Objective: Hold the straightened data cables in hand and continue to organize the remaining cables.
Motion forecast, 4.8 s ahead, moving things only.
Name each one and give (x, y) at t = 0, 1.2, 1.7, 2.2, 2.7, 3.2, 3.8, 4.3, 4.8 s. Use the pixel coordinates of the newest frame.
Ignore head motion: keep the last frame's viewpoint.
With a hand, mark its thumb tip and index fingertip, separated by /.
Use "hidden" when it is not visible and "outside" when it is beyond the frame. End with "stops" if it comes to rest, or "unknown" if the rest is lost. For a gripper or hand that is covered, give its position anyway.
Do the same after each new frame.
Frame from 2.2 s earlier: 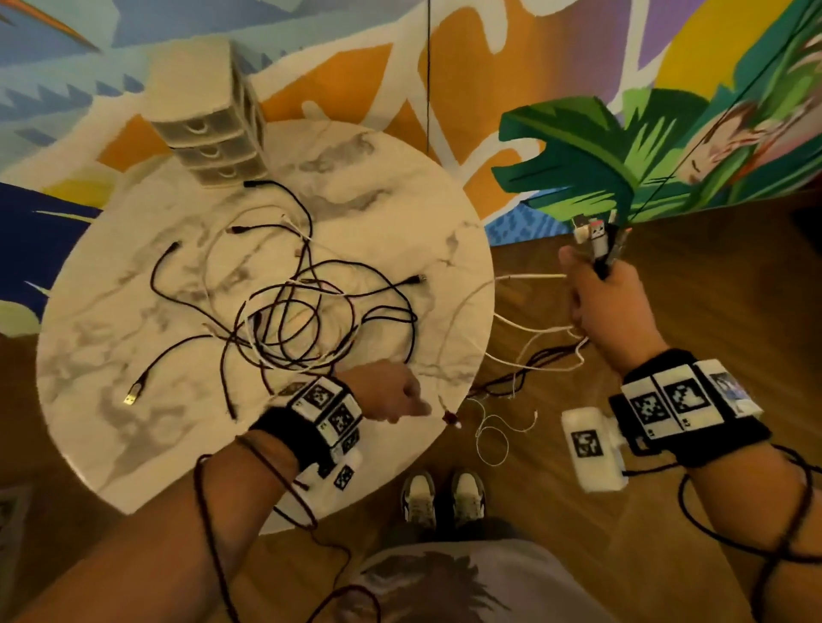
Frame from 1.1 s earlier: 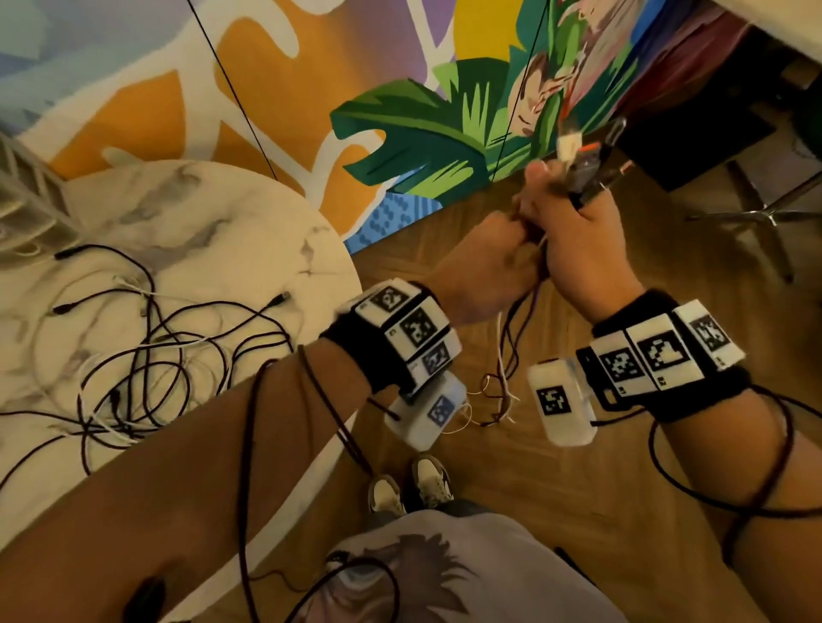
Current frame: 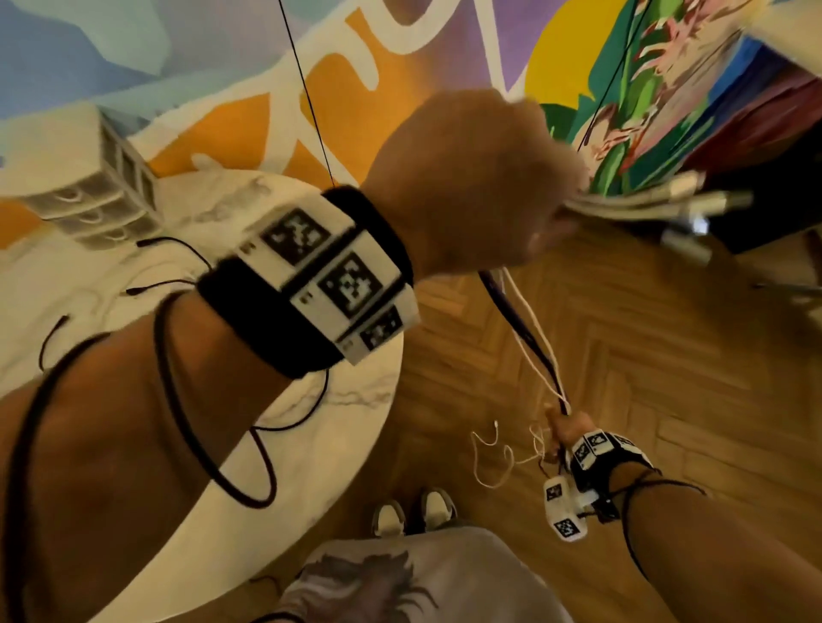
bundle of data cables: (507, 244) (515, 269) (483, 285) (457, 334) (439, 327) (435, 325) (439, 334) (391, 344) (346, 342)
black data cable: (249, 354) (249, 354) (249, 354) (249, 354) (249, 354) (249, 354) (272, 345) (222, 383) (216, 386)
left hand: (581, 196)/(523, 189) (546, 274)/(533, 293) (483, 307)/(483, 288) (489, 273)/(485, 262) (452, 293)/(447, 277) (453, 284)/(451, 261) (280, 342)/(275, 341) (239, 355)/(231, 360) (305, 366)/(304, 373)
right hand: (542, 405)/(545, 435) (520, 319)/(505, 284) (458, 253)/(426, 274) (428, 300)/(430, 294) (412, 314)/(403, 305) (410, 318)/(400, 315) (413, 315)/(420, 365) (362, 331)/(374, 378) (309, 329)/(289, 352)

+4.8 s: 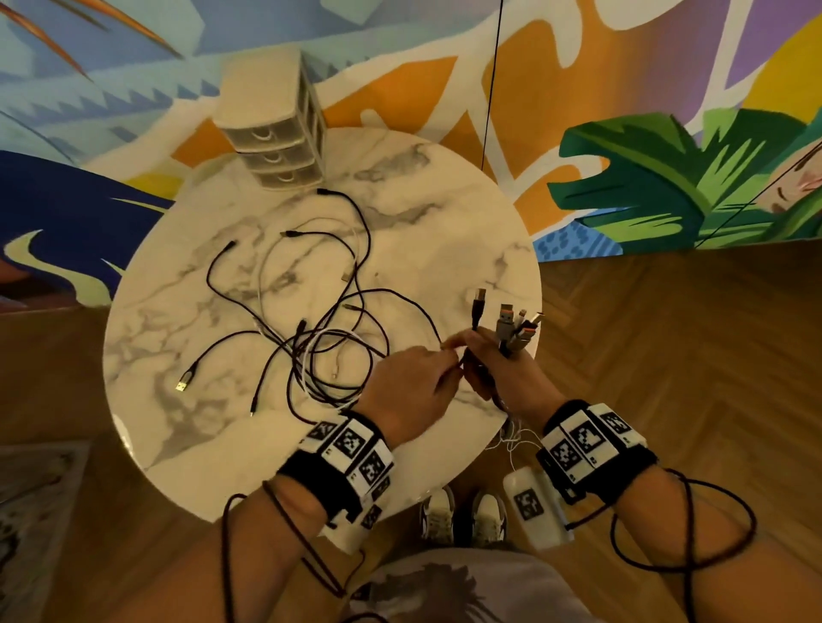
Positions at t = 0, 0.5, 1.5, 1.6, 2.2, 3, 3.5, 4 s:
bundle of data cables: (506, 353) (506, 359) (585, 358) (605, 351) (491, 365) (558, 331) (524, 330) (604, 287)
black data cable: (385, 366) (412, 389) (426, 373) (414, 355) (418, 383) (395, 288) (435, 346) (465, 332)
left hand: (458, 365)/(452, 369) (482, 332)/(481, 333) (416, 366)/(415, 371) (376, 351)/(381, 351) (465, 367)/(463, 377) (383, 310)/(392, 328) (401, 345)/(397, 356) (350, 362)/(347, 379)
right hand: (470, 328)/(445, 345) (467, 349)/(461, 365) (572, 308)/(565, 359) (604, 299)/(593, 350) (460, 343)/(459, 380) (554, 289)/(502, 330) (491, 310)/(477, 336) (591, 247)/(576, 272)

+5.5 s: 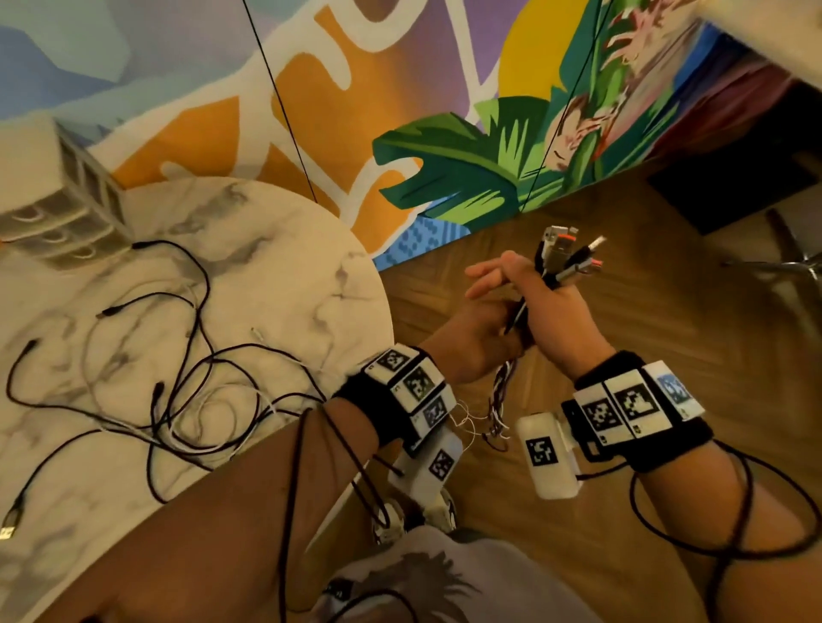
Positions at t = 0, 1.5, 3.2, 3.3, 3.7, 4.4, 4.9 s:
bundle of data cables: (539, 289) (468, 228) (450, 351) (452, 328) (447, 347) (387, 380) (411, 330)
white data cable: (231, 411) (231, 411) (231, 411) (231, 411) (278, 412) (297, 415) (304, 397)
left hand: (527, 327)/(522, 321) (494, 182)/(443, 202) (483, 310)/(481, 287) (460, 318)/(459, 280) (328, 470)/(323, 437) (369, 438)/(366, 416) (208, 443)/(208, 437)
right hand: (507, 251)/(480, 295) (537, 382)/(547, 401) unknown

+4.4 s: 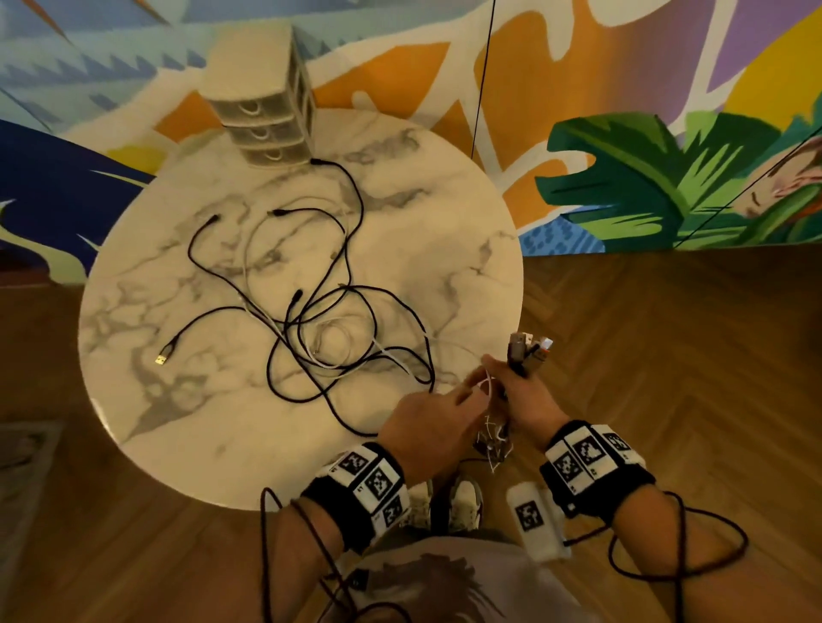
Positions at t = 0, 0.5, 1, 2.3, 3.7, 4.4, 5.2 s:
bundle of data cables: (516, 372) (576, 337) (530, 386) (580, 352) (585, 326) (550, 316) (620, 308)
white data cable: (405, 366) (411, 353) (423, 367) (453, 378) (458, 300) (457, 347) (441, 291)
left hand: (480, 420)/(483, 398) (329, 358)/(327, 352) (494, 293)/(490, 302) (583, 330)/(593, 323) (449, 293)/(429, 305) (449, 364)/(451, 355) (301, 303)/(317, 320)
right hand: (486, 355)/(472, 385) (552, 310)/(543, 338) (485, 371)/(487, 407) (532, 347)/(530, 363) (547, 288)/(541, 327) (522, 291)/(503, 318) (611, 260)/(579, 279)

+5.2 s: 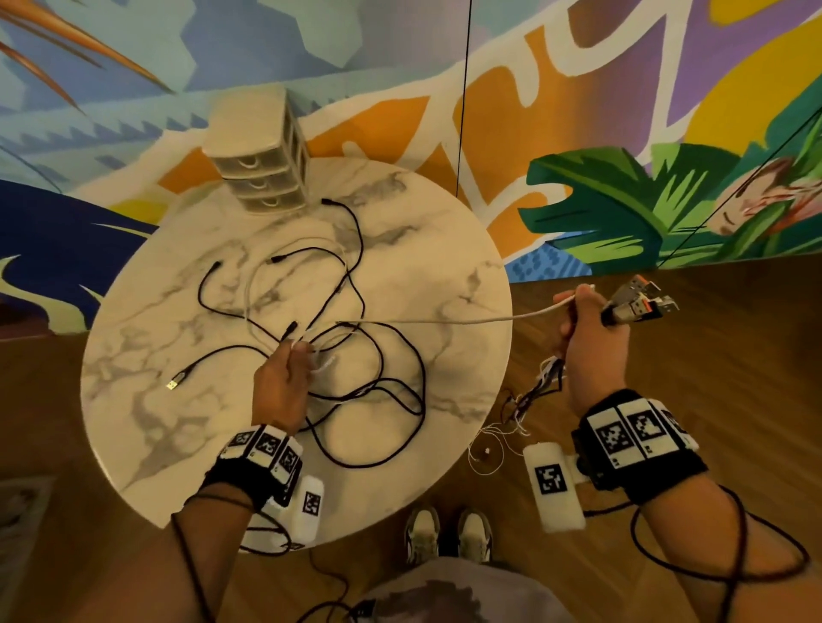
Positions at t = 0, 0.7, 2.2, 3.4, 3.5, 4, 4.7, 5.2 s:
bundle of data cables: (597, 328) (686, 380) (700, 287) (751, 314) (707, 315) (646, 343) (597, 391) (604, 370)
white data cable: (430, 321) (601, 393) hidden hidden hidden hidden hidden hidden
left hand: (299, 340)/(315, 355) (586, 403)/(569, 352) (792, 296)/(757, 323) (818, 312)/(767, 325) (757, 309)/(721, 333) (624, 370)/(614, 333) (670, 356)/(669, 334) (534, 332)/(525, 317)
right hand: (585, 284)/(558, 303) (669, 332)/(638, 358) (597, 400)/(616, 426) (633, 443)/(660, 425) (641, 412)/(655, 376) (614, 309)/(574, 321) (558, 353)/(571, 337) (565, 346)/(568, 379)

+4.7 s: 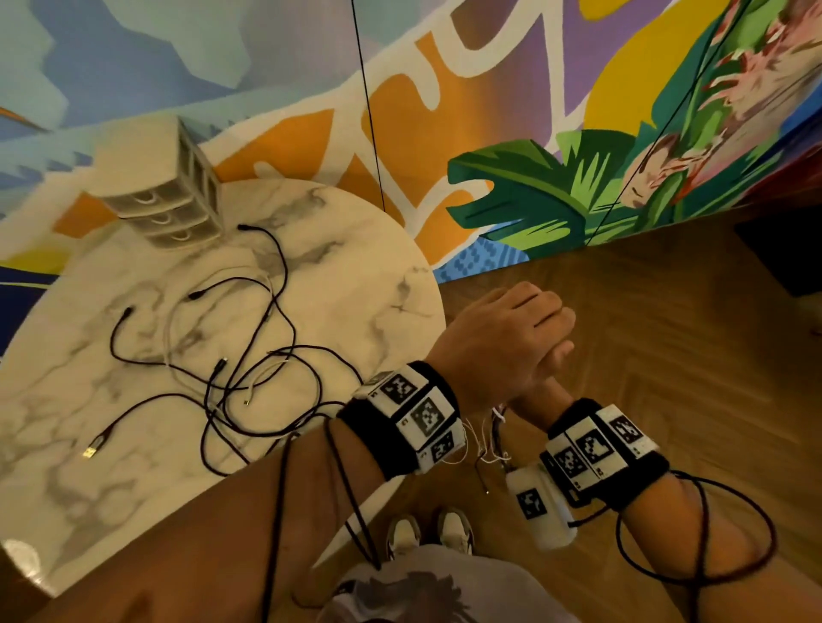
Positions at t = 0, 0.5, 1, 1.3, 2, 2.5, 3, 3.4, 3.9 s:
bundle of data cables: (514, 385) (517, 364) (488, 398) (437, 399) (456, 346) (420, 351) (417, 386) (440, 377) (485, 364)
black data cable: (349, 370) (349, 370) (345, 443) (376, 410) (368, 461) (374, 473) (401, 493) (395, 476) (395, 442)
left hand: (563, 345)/(563, 322) (447, 338)/(439, 324) (348, 460)/(343, 446) (393, 439)/(393, 432) (287, 362)/(297, 339) (388, 430)/(395, 424) (360, 342)/(376, 348) (418, 342)/(421, 316) (444, 424)/(448, 419)
right hand: (479, 352)/(490, 335) (481, 345)/(485, 379) (454, 384)/(461, 422) (403, 385)/(393, 420) (426, 323)/(407, 346) (380, 342)/(377, 365) (377, 383)/(382, 406) (400, 386)/(397, 395) (456, 320)/(470, 360)

